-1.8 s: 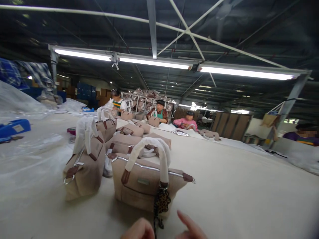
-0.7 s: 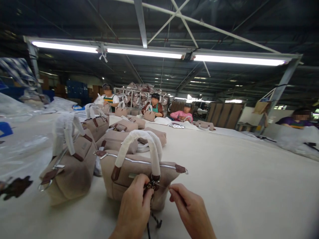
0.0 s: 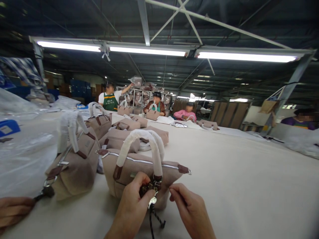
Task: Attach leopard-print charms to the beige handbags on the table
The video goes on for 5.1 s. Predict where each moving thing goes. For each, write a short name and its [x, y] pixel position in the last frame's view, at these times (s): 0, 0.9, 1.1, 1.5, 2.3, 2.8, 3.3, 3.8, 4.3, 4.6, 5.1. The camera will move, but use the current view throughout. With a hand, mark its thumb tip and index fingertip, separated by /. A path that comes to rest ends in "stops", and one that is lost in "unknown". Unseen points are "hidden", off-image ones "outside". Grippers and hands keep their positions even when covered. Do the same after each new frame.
beige handbag with white-wrapped handles: [141, 173] [141, 173] [141, 173] [141, 173] [141, 173] [141, 176] [141, 180] [142, 179] [141, 179] stops
leopard-print charm with black cord: [151, 191] [162, 193] [163, 191] [161, 195] [158, 194] [158, 198] [160, 201] [162, 198] stops
left hand: [152, 191]/[150, 190] [151, 193]/[153, 193] [151, 190]/[153, 192] [152, 191]/[151, 194] [145, 174]/[145, 183] [148, 177]/[145, 187] [146, 183]/[150, 187] [154, 182]/[155, 189] [157, 185]/[152, 188] [158, 185]/[154, 187] [161, 184]/[157, 187]
right hand: [173, 190]/[170, 196] [170, 189]/[168, 194] [170, 188]/[169, 193] [167, 189]/[167, 196] [165, 188]/[161, 189] [164, 184]/[157, 162] [163, 186]/[157, 165] [163, 185]/[157, 166] [163, 183]/[163, 185] [160, 183]/[155, 184] [159, 183]/[156, 185]

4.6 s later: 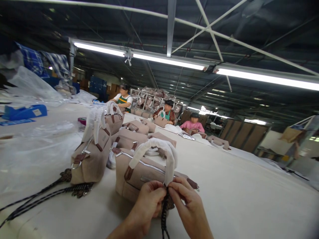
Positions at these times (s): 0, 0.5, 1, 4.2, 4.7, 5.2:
left hand: [169, 190]/[163, 192] [172, 190]/[166, 192] [166, 185]/[170, 194] unknown
right hand: [170, 189]/[165, 189] [169, 189]/[165, 190] [171, 185]/[167, 190] [180, 184]/[175, 192] [172, 187]/[168, 190] [174, 181]/[172, 189]

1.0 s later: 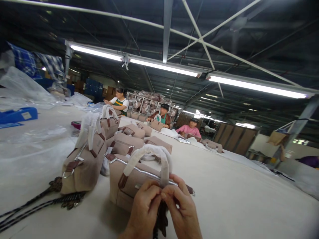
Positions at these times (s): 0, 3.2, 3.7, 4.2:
beige handbag with white-wrapped handles: [146, 187] [153, 183] [151, 185] [147, 184]
right hand: [167, 193]/[163, 198] [175, 191]/[170, 199] [168, 194]/[164, 198] [170, 188]/[167, 196]

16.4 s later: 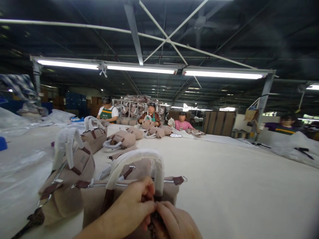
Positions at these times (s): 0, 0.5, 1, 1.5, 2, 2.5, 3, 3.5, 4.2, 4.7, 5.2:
leopard-print charm with black cord: [156, 226] [156, 216] [156, 217] [157, 217] [159, 220] [160, 219] [157, 217] [158, 217] [153, 217] [153, 217] [169, 214]
left hand: [153, 211]/[155, 201] [153, 199]/[153, 195] [158, 175]/[157, 181] [156, 179]/[156, 183] [157, 182]/[156, 182] [154, 196]/[159, 188] [159, 185]/[158, 185] [158, 178]/[154, 183] [158, 178]/[154, 183] [158, 179]/[154, 184] [151, 184]/[152, 181]

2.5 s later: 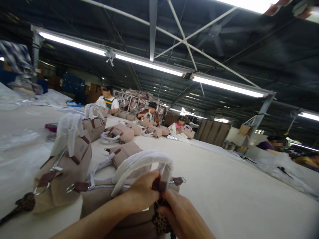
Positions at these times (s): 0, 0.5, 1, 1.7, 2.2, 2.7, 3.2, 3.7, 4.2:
leopard-print charm with black cord: [161, 220] [159, 219] [159, 218] [153, 217] [155, 218] [171, 218] [164, 210] [163, 217] [168, 206]
left hand: [156, 197]/[162, 189] [163, 186]/[162, 187] [162, 179]/[158, 184] [161, 179]/[157, 184] [161, 180]/[157, 184] [155, 184]/[156, 182] [167, 191]/[164, 198] [166, 194]/[165, 200] [167, 189]/[164, 195]
right hand: [164, 208]/[162, 207] [164, 206]/[158, 202] [165, 207]/[159, 206] [163, 207]/[155, 194] [162, 206]/[157, 192] [171, 195]/[170, 199] [174, 196]/[169, 196] [168, 204]/[165, 195] [166, 203]/[165, 190]

